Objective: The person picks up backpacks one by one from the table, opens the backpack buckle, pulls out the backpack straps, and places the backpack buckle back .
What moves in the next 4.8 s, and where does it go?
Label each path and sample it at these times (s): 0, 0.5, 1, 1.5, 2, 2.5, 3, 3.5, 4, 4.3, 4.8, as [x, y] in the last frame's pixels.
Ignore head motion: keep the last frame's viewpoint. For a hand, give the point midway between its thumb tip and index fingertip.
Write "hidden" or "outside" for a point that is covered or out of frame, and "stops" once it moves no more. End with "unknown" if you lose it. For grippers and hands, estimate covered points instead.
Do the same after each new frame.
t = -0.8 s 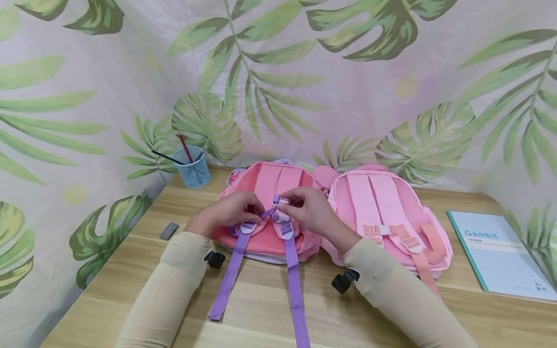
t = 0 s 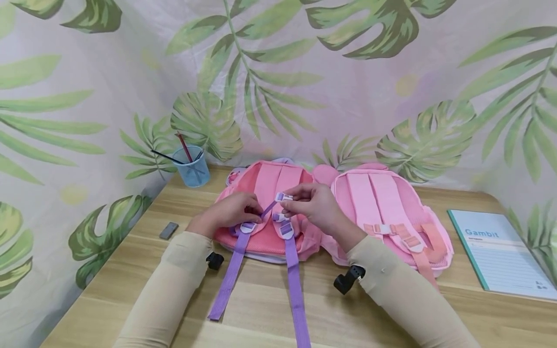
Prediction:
purple chest strap with white buckle: [273, 204] [273, 204] [276, 204] [281, 206] [287, 213] stops
left hand: [253, 218] [254, 219] [253, 219] [253, 218] [254, 218] [254, 218] [254, 218] [254, 217] [259, 207] [274, 204] [308, 209]
right hand: [272, 200] [276, 199] [280, 197] [285, 200] [296, 211] [304, 217] [304, 221] [304, 221] [317, 216] [333, 216] [360, 216]

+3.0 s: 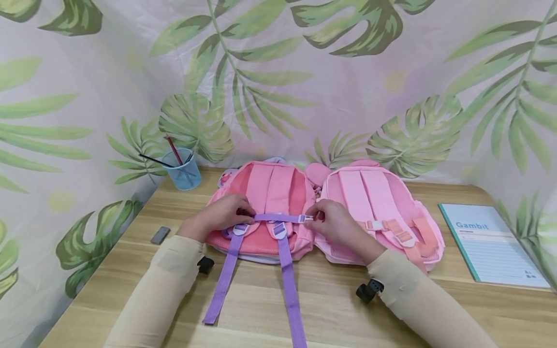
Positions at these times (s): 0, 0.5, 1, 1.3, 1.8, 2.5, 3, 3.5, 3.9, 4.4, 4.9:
left hand: [246, 219] [247, 218] [251, 208] [266, 205] [300, 208] [341, 216] [353, 219] [358, 225] stops
right hand: [297, 220] [297, 220] [309, 215] [325, 214] [352, 213] [371, 223] [366, 226] [367, 226] [369, 226] [374, 223] [375, 214]

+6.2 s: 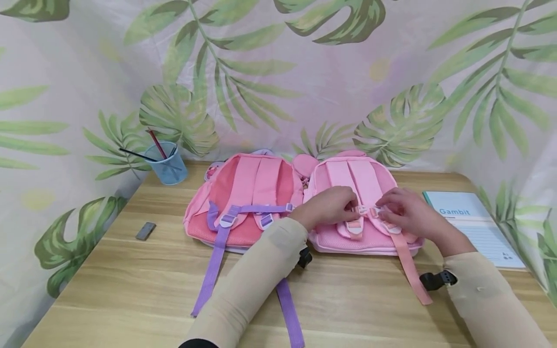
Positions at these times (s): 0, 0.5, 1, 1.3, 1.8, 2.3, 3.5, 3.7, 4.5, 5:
peach chest strap with white buckle: [361, 210] [364, 203] [363, 197] stops
left hand: [345, 213] [347, 206] [347, 198] [347, 196] [346, 194] [345, 195] [347, 194] [346, 194] [346, 195] [346, 199]
right hand: [366, 210] [363, 207] [355, 208] [353, 205] [356, 200] [358, 197] [353, 192] stops

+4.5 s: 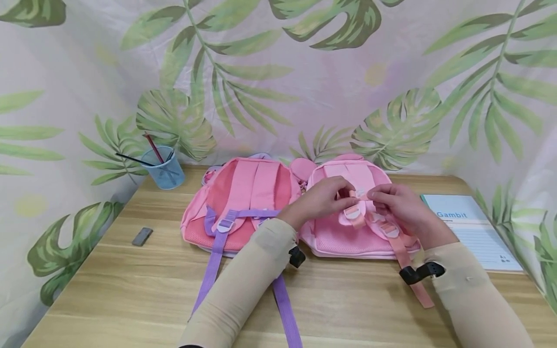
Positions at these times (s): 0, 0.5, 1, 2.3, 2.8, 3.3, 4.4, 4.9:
left hand: [344, 198] [344, 202] [345, 204] [342, 208] [341, 211] [347, 202] [343, 203] [342, 203]

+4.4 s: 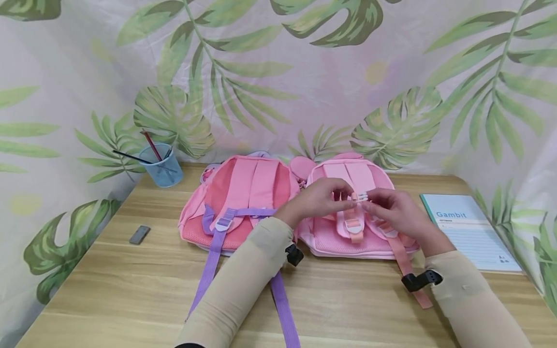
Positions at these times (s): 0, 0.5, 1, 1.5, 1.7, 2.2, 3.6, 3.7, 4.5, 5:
left hand: [342, 202] [342, 202] [343, 202] [343, 203] [343, 203] [343, 210] [342, 216] [342, 216] [353, 195] [350, 193]
right hand: [351, 203] [355, 203] [352, 202] [351, 198] [351, 198] [353, 200] [360, 192] [359, 192] [362, 193] [361, 198]

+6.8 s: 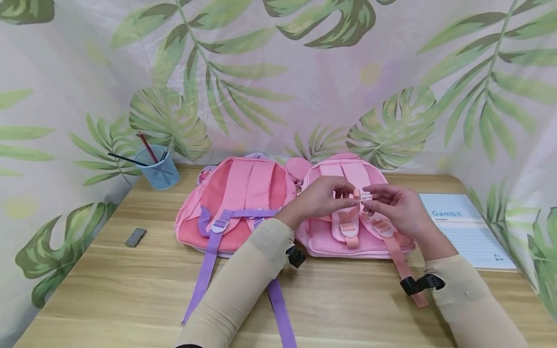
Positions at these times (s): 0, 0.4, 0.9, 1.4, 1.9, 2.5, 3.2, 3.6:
left hand: [344, 201] [345, 208] [339, 216] [339, 220] [346, 196] [354, 193] stops
right hand: [353, 197] [355, 198] [360, 194] stops

